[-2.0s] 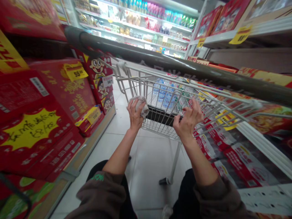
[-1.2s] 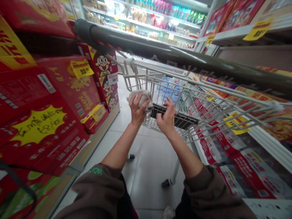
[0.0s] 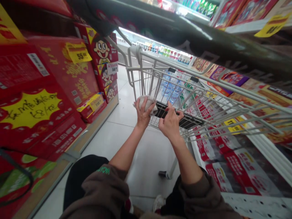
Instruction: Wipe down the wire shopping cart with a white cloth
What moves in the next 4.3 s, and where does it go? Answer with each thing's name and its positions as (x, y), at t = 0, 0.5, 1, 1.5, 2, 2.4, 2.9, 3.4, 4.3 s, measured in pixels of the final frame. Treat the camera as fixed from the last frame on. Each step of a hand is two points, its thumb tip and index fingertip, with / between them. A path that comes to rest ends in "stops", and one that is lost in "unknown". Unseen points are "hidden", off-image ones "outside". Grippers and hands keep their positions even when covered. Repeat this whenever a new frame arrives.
white cloth: (146, 103) (152, 102) (155, 103) (163, 106) (164, 109) (164, 116) (165, 117) (178, 113) (180, 118)
wire shopping cart: (180, 97) (183, 101) (185, 101) (186, 101) (186, 100) (186, 98) (186, 99) (188, 99) (189, 100)
left hand: (147, 111)/(154, 105) (155, 110)/(157, 107) (159, 112)/(162, 110) (167, 115)/(169, 113) (170, 116)/(172, 114) (169, 121)/(171, 120) (168, 121)/(172, 120) (182, 119)/(186, 116) (179, 124)/(184, 114)
right hand: (164, 118)/(167, 102) (166, 118)/(168, 105) (169, 119)/(169, 108) (180, 124)/(178, 115) (186, 125)/(186, 115) (185, 126)/(189, 113) (190, 130)/(192, 119) (198, 132)/(200, 123) (205, 135)/(208, 127)

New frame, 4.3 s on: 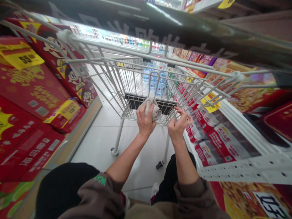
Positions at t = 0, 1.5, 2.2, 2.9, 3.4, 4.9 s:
white cloth: (151, 108) (167, 100) (165, 110) (179, 109) (167, 117) (162, 117)
wire shopping cart: (153, 88) (155, 87) (158, 87) (162, 87) (159, 86) (152, 88)
left hand: (151, 114)/(153, 104) (171, 109)/(176, 103) (166, 118)/(175, 112) (179, 118)/(187, 113) (168, 123)/(174, 121) (164, 122)/(167, 122)
right hand: (174, 120)/(175, 112) (185, 117)/(186, 106) (191, 120)/(193, 111) (197, 122)/(199, 113) (191, 122)/(191, 113) (184, 116)/(183, 108)

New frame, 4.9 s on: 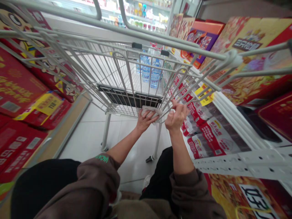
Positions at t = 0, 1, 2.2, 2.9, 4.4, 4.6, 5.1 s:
white cloth: (151, 113) (140, 107) (123, 103) (119, 105) (132, 116) (132, 107) (133, 119)
wire shopping cart: (133, 79) (131, 80) (134, 79) (131, 79) (136, 82) (138, 81) (140, 82)
left hand: (154, 117)/(157, 117) (147, 115)/(149, 113) (134, 109)/(132, 104) (130, 110)/(129, 105) (137, 118)/(141, 116) (139, 115)/(141, 111) (139, 122)/(141, 121)
right hand: (171, 112)/(171, 103) (171, 118)/(170, 113) (137, 108)/(136, 105) (136, 106)/(139, 90) (142, 111)/(141, 98) (143, 112)/(143, 98) (146, 112)/(145, 99)

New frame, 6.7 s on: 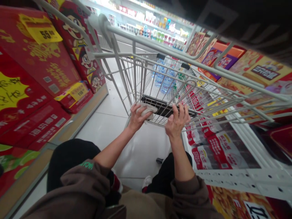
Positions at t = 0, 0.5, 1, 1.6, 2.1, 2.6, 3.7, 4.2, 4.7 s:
white cloth: (145, 109) (138, 103) (127, 89) (130, 101) (131, 108) (121, 91) hidden hidden outside
wire shopping cart: (170, 88) (170, 88) (170, 89) (169, 90) (169, 89) (170, 92) (177, 61) (190, 70) (182, 83)
left hand: (147, 113)/(151, 112) (141, 109)/(144, 108) (131, 98)/(132, 94) (132, 106)/(134, 105) (133, 112)/(136, 110) (130, 98)/(126, 92) unknown

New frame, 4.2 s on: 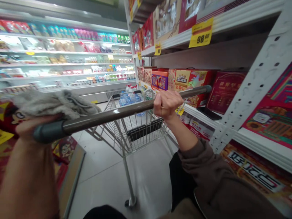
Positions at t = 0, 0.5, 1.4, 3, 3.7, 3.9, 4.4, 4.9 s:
white cloth: hidden (99, 105) (106, 126) (145, 117) (132, 119) (147, 117) (134, 112) (146, 113)
wire shopping cart: (137, 120) (141, 121) (134, 119) (133, 117) (131, 122) (131, 121) (129, 122) (129, 122)
right hand: (158, 96)/(156, 102) (178, 89)/(170, 96) (167, 100)/(160, 110) (193, 90)/(186, 99) (197, 86)/(189, 92) (179, 95)/(178, 99) (171, 100)/(174, 102) (173, 97)/(177, 102)

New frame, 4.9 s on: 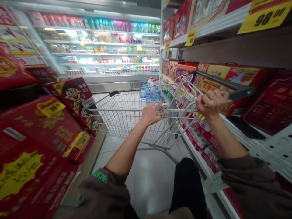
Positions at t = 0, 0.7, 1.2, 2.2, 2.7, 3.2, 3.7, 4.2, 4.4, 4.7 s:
white cloth: (162, 109) (154, 112) (156, 113) (189, 114) (181, 127) (182, 125) (185, 121) (170, 112) (164, 110) (156, 106)
wire shopping cart: (144, 116) (144, 119) (141, 119) (153, 115) (148, 115) (147, 115) (146, 116) (145, 117) stops
left hand: (159, 112)/(163, 106) (152, 118)/(155, 109) (152, 118)/(156, 108) (194, 122)/(200, 116) (184, 132)/(190, 128) (182, 131)/(190, 127) (185, 128)/(194, 125) (174, 120)/(176, 108) (160, 116)/(164, 108) (158, 108)/(159, 108)
right hand: (199, 97)/(201, 103) (186, 107)/(186, 107) (224, 98)/(224, 92) (217, 94)/(217, 97) (219, 94)/(217, 97) (219, 95)/(218, 99) (220, 97)/(220, 99) (185, 107)/(184, 104) (183, 106)/(184, 109) (185, 107)/(187, 110)

